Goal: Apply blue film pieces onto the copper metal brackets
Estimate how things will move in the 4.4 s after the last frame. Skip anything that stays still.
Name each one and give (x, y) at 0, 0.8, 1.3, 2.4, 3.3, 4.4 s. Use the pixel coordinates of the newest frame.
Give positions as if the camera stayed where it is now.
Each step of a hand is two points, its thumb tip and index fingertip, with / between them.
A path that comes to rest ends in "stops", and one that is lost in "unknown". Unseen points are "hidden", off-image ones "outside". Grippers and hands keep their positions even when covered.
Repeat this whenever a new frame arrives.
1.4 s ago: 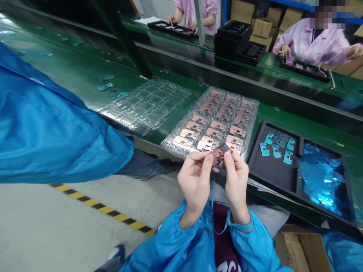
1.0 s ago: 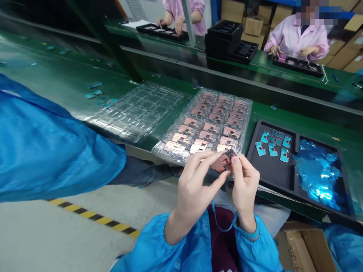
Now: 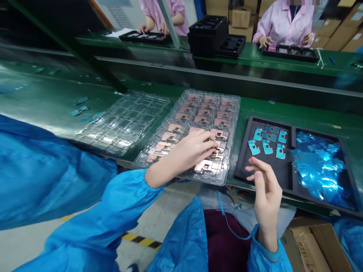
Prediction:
copper metal bracket: (272, 101) (285, 102) (289, 102) (245, 181) (222, 181) (227, 182)
left hand: (215, 148)/(216, 148) (287, 107)/(280, 104) (291, 105)/(289, 104) (240, 181)/(240, 183) (227, 179)/(224, 185) (228, 178)/(232, 173)
right hand: (258, 172)/(251, 161) (284, 181)/(276, 174) (296, 182)/(286, 177) (246, 178)/(244, 175) (234, 176)/(231, 178) (241, 175)/(236, 167)

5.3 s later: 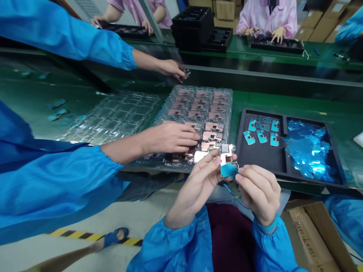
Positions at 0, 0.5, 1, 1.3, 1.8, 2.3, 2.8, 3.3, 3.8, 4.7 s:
copper metal bracket: (228, 161) (241, 152) (247, 161) (246, 159) (247, 159) (248, 164) (249, 165) (251, 164) (247, 165) (243, 152)
blue film piece: (229, 171) (274, 169) hidden hidden hidden hidden hidden hidden hidden hidden
left hand: (225, 156)/(225, 155) (237, 150)/(238, 145) (246, 158)/(245, 155) (252, 163)/(245, 161) (250, 162)/(246, 161) (256, 171)/(251, 156) (259, 180)/(252, 153) (251, 166)/(254, 154) (246, 166)/(252, 154) (206, 160)/(212, 154)
right hand: (240, 183)/(232, 184) (297, 166)/(300, 166) (262, 155)/(262, 139) (251, 162)/(247, 157) (248, 160)/(247, 157) (252, 153)/(253, 159) (255, 152)/(255, 156) (260, 153)/(259, 156) (258, 160)/(257, 165) (253, 150)/(253, 159)

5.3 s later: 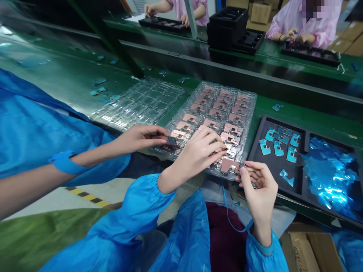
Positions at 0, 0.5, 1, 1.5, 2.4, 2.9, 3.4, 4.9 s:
copper metal bracket: (232, 167) (220, 160) stops
copper metal bracket: (277, 107) (277, 107) (277, 107) (277, 107) (277, 107) (277, 107) (342, 111) (258, 177)
left hand: (224, 149)/(224, 152) (213, 164)/(220, 162) (213, 167)/(219, 164) (217, 168)/(220, 164) (177, 149)/(178, 136) (300, 119)/(291, 115) (305, 114)/(302, 113) (258, 177)/(263, 179)
right hand: (242, 168)/(244, 166) (229, 163)/(229, 162) (231, 161)/(228, 160) (227, 164)/(224, 155) (241, 169)/(235, 155) (285, 189)/(288, 183) (297, 186)/(297, 181) (264, 175)/(261, 173)

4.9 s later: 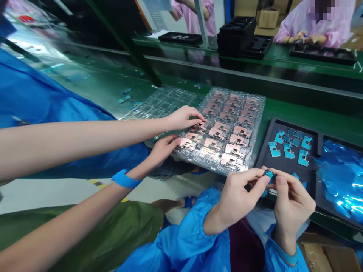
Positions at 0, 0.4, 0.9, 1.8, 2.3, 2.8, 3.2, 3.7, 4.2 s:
copper metal bracket: (269, 176) (267, 176) (272, 181) (286, 187) (283, 185) (280, 175) (284, 173) (286, 176) (295, 183)
blue film piece: hidden hidden hidden (288, 190) (286, 191) (289, 192) (293, 192) (305, 196) (314, 185)
left hand: (269, 178)/(274, 181) (263, 179)/(271, 182) (265, 183)/(276, 188) (291, 186)/(294, 179) (287, 182)/(288, 177) (284, 173)/(284, 168) (290, 171)/(288, 164) (293, 176)/(288, 167) (296, 181)/(295, 176)
right hand: (275, 177)/(271, 175) (273, 175)/(269, 175) (271, 184)/(273, 181) (297, 187)/(301, 177) (295, 201)/(290, 193) (301, 215)/(301, 215) (304, 214)/(305, 215) (314, 208)/(323, 209) (324, 185)/(322, 171)

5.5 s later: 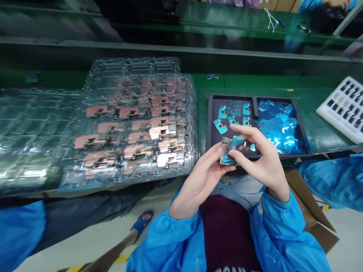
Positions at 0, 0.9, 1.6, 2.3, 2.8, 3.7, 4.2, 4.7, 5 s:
copper metal bracket: (229, 150) (229, 148) (221, 143) (216, 146) (223, 153) (216, 148) (212, 147) (204, 143) (179, 147)
blue film piece: (233, 148) (229, 154) (221, 143) (215, 147) (222, 155) (217, 165) (215, 171) (253, 152) hidden
left hand: (226, 146)/(229, 144) (227, 147)/(229, 144) (228, 154)/(216, 140) (213, 156)/(210, 142) (224, 163)/(223, 149) (210, 158)/(216, 146) (206, 155)/(212, 145) (199, 151)/(205, 141) (184, 153)/(189, 142)
right hand: (232, 151)/(230, 127) (232, 151)/(226, 134) (231, 152)/(229, 149) (223, 156)/(220, 154) (226, 149)/(223, 139) (226, 175)/(215, 180) (223, 185)/(215, 192) (255, 155)/(260, 145) (245, 130)/(252, 115)

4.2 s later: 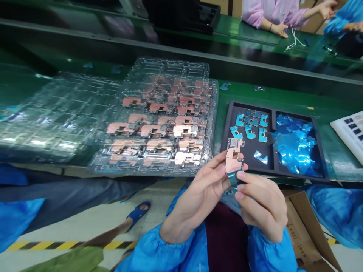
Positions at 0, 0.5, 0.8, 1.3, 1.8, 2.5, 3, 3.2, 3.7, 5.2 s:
copper metal bracket: (234, 156) (227, 151) (204, 151) (222, 156) (123, 149) (143, 109) (151, 111) (151, 108) hidden hidden
blue film piece: (233, 181) (273, 168) hidden hidden hidden hidden hidden hidden hidden hidden
left hand: (229, 163)/(234, 153) (222, 158)/(229, 148) (211, 158)/(212, 147) (218, 160)/(229, 159) (108, 147)/(130, 135) (146, 106)/(150, 108) (153, 113)/(158, 117) (153, 111)/(159, 110) (162, 124)/(169, 118) (309, 104)/(312, 111)
right hand: (240, 197)/(232, 203) (274, 171)/(282, 162) (263, 142)/(272, 129) (223, 162)/(222, 159) (247, 168)/(233, 158) (217, 155)/(211, 147) (224, 153)/(219, 146) (225, 154)/(220, 148) (227, 155)/(222, 150) unknown

